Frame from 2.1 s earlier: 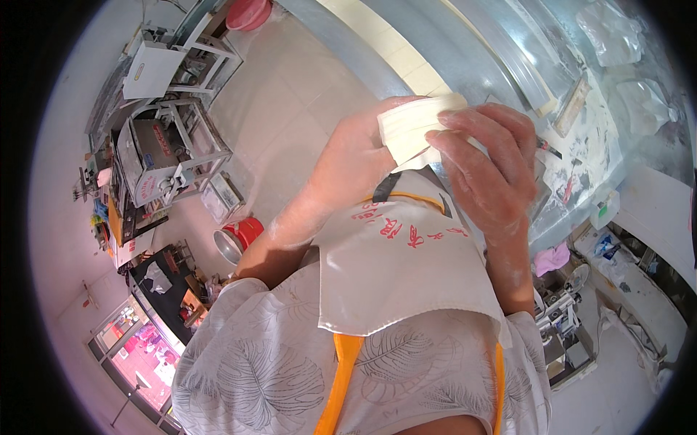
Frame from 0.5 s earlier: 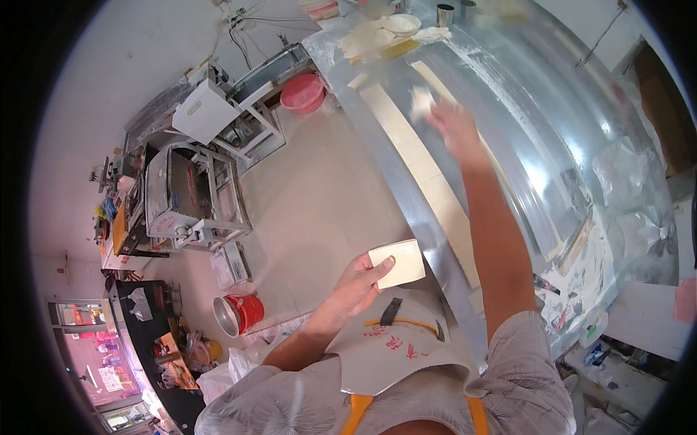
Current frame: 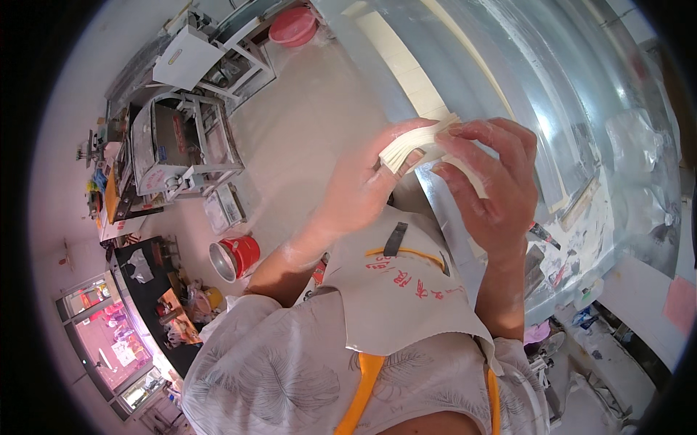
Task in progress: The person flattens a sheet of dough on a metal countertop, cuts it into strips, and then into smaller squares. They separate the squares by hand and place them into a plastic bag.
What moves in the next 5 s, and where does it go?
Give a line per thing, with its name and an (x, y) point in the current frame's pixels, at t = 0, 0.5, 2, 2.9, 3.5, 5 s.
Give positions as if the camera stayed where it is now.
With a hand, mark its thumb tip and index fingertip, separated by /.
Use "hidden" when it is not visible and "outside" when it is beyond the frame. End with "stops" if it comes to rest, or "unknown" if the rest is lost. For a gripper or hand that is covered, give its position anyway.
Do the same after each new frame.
stack of square dough wrappers: (418, 144) (464, 203) (440, 237) (441, 225) (457, 236) (460, 256)
left hand: (410, 156)/(418, 130) (439, 208)/(456, 173) (427, 240)/(447, 207) (443, 228)/(445, 223) (458, 229)/(460, 227) (456, 258)/(471, 239)
right hand: (455, 157)/(450, 132) (493, 220)/(508, 218) (469, 249)/(469, 241) (511, 268)/(513, 267) (490, 242)/(492, 241) (485, 262)/(488, 259)

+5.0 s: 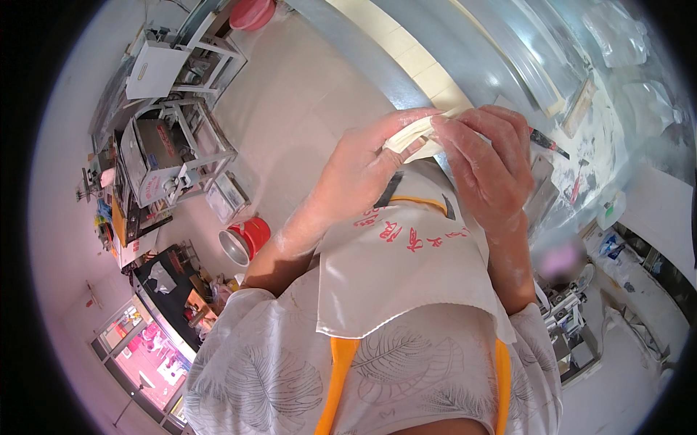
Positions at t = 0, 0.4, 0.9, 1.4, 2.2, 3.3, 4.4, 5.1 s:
stack of square dough wrappers: (416, 135) (404, 138) (389, 140) (360, 127) (281, 59) (496, 111) (520, 161) (503, 182)
left hand: (416, 142)/(431, 118) (394, 146)/(415, 116) (388, 147)/(404, 121) (347, 117)/(377, 114) (273, 57)/(291, 54) (463, 79)/(500, 99) (494, 155)/(510, 144) (454, 175)/(481, 147)
right hand: (452, 136)/(444, 120) (434, 147)/(429, 127) (423, 141)/(416, 127) (397, 132)/(383, 121) outside (528, 117)/(536, 111) (536, 167)/(533, 148) (516, 175)/(527, 159)

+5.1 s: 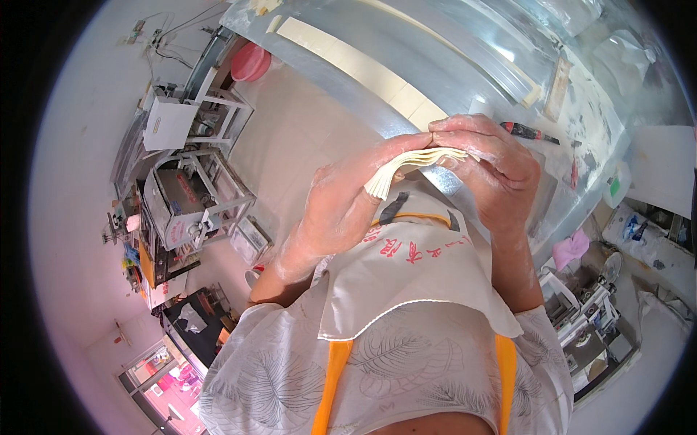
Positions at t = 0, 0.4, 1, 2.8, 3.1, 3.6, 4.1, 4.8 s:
stack of square dough wrappers: (414, 162) (415, 164) (470, 139) (465, 164) stops
left hand: (382, 170)/(402, 141) (371, 169)/(398, 140) (414, 166)/(424, 164) (363, 14)/outside outside unknown
right hand: (446, 157)/(440, 136) (451, 155)/(445, 138) (475, 124)/(475, 115) (497, 124)/(501, 132) (505, 97)/(504, 102) (583, 77)/(587, 83) (598, 64)/(602, 64) (595, 62)/(601, 65)

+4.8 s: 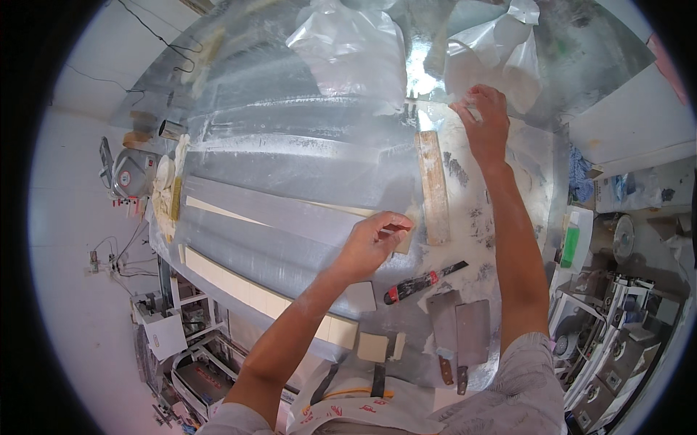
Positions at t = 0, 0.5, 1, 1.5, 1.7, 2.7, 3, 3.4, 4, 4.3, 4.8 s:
clear plastic bag: (466, 76) (454, 154) (380, 283) (280, 363) (252, 391) (196, 373) (183, 337) (179, 298) (162, 281) (154, 273) (140, 266)
pink cloth: (530, 361) (530, 361) (536, 359) (534, 351) (529, 355) (502, 379) stops
small rectangular dough offcut: (181, 253) (181, 253) (181, 253) (181, 253) (181, 253) (181, 253) (181, 253) (178, 250) (170, 229) (167, 219) (167, 219)
left hand: (402, 234)/(409, 226) (437, 194)/(437, 194) (359, 304)/(364, 296) (260, 349)/(273, 345) (231, 372)/(238, 367) (180, 358)/(191, 367) (171, 323)/(180, 333) (186, 257)/(182, 253) (173, 215)/(172, 208) (178, 225)/(177, 220) (135, 265)/(140, 266)
right hand: (457, 105)/(467, 102) (432, 218)/(424, 210) (541, 358)/(538, 367) (544, 349)/(547, 350) (452, 382)/(445, 378) (187, 353)/(191, 352) (180, 323)/(184, 322) (180, 296)/(184, 295) (160, 294)/(161, 295) (152, 284)/(154, 285) (140, 270)/(144, 270)

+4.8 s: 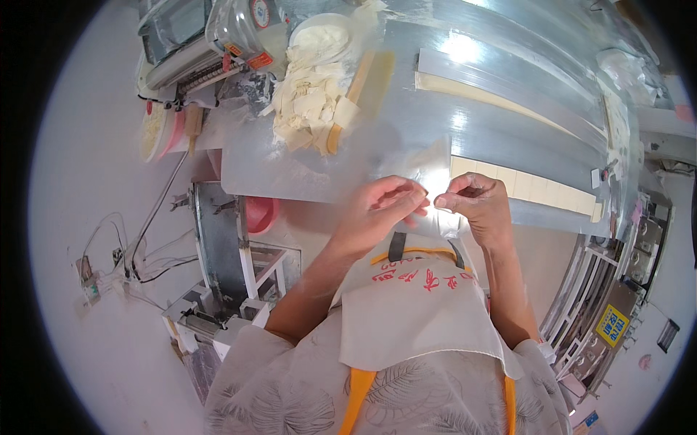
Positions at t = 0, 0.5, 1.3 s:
clear plastic bag: (431, 190) (456, 214) (479, 227)
left hand: (419, 194)/(422, 194) (455, 223)/(454, 212) (479, 239)/(473, 218)
right hand: (438, 200)/(447, 196) (461, 230)/(464, 224) (487, 236)/(482, 231)

